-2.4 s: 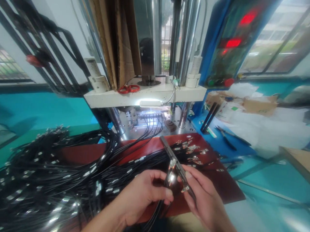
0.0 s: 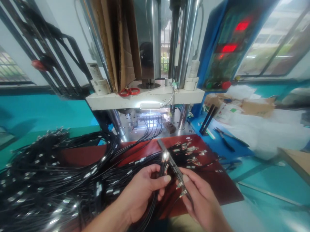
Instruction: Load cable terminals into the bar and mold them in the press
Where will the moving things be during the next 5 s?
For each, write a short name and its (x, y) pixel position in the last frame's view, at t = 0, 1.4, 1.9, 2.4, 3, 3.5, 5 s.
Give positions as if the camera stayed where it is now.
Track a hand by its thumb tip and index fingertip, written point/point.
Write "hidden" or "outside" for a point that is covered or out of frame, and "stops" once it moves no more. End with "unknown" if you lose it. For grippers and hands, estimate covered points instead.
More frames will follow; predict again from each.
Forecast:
bunch of black cables with metal terminals: (156, 192) (163, 193) (137, 166) (155, 191) (154, 197) (154, 197) (153, 199)
left hand: (171, 177)/(166, 175) (177, 181)/(174, 185) (149, 139)/(151, 141) (168, 176)/(167, 174) (171, 173)/(168, 179) (173, 173)/(170, 179) (167, 173)/(165, 176)

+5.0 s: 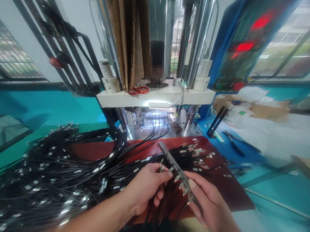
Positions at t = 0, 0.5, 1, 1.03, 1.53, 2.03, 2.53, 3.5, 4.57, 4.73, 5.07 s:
bunch of black cables with metal terminals: (159, 198) (159, 199) (153, 185) (150, 185) (152, 194) (152, 193) (156, 193) (157, 191) (158, 192) (158, 192) (163, 191)
left hand: (174, 173)/(171, 177) (174, 172)/(171, 178) (163, 156)/(162, 166) (159, 153)/(160, 162) (161, 172)/(155, 168) (163, 164)/(157, 165) (171, 165)/(166, 170) (167, 157)/(164, 164) (167, 161)/(164, 167) (167, 161)/(164, 167) (160, 149)/(157, 152)
right hand: (190, 178)/(182, 173) (189, 180)/(182, 173) (189, 180)/(183, 174) (190, 180)/(183, 174) (191, 180)/(182, 174) (190, 180)/(183, 174) (192, 180)/(182, 175) (191, 180)/(184, 173) (190, 179)/(181, 174) (190, 179)/(181, 173) (188, 188)/(183, 174)

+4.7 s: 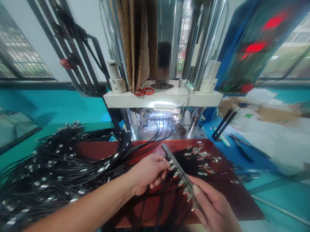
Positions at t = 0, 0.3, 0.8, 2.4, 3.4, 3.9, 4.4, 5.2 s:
long metal terminal bar: (182, 174) (182, 175) (171, 151) (157, 144) stops
bunch of black cables with metal terminals: (162, 195) (167, 194) (166, 171) (161, 161) stops
long metal terminal bar: (161, 119) (161, 119) (161, 119) hidden hidden (158, 132) (153, 137) (150, 135)
bunch of black cables with molded ends: (157, 137) (157, 137) (154, 132) (159, 134) (161, 140) (103, 132) (116, 142) hidden
left hand: (171, 164)/(169, 169) (165, 151)/(162, 154) (148, 143)/(151, 136) (168, 134)/(167, 137) (142, 186)/(149, 179) (90, 123)/(89, 119) (110, 124)/(105, 127) (146, 137)/(146, 134)
right hand: (195, 184)/(186, 177) (193, 193)/(188, 178) (178, 154)/(178, 161) unknown

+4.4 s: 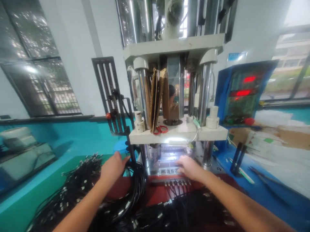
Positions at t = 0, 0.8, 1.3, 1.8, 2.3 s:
long metal terminal bar: (170, 171) (167, 169) (175, 165) stops
left hand: (132, 158)/(128, 161) (162, 170)/(161, 167) (161, 166)/(161, 166) (155, 167)/(153, 170) (157, 184)/(157, 181)
right hand: (177, 170)/(177, 167) (173, 161)/(173, 167) (301, 221)/(300, 220) outside (196, 182)/(189, 179)

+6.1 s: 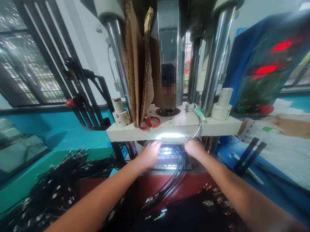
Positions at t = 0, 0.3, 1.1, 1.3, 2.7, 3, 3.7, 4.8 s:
bunch of black cables with metal terminals: (177, 174) (179, 174) (179, 175) (179, 176) (181, 171) (183, 172) (183, 172) (182, 174)
left hand: (159, 152)/(163, 145) (158, 150)/(162, 144) (155, 151)/(162, 143) (156, 151)/(163, 142) (163, 154)/(171, 145) (163, 154)/(171, 143) (164, 156)/(171, 143) (160, 148)/(164, 144)
right hand: (181, 139)/(183, 139) (184, 147)/(180, 147) (187, 155)/(181, 153) (184, 155)/(179, 152) unknown

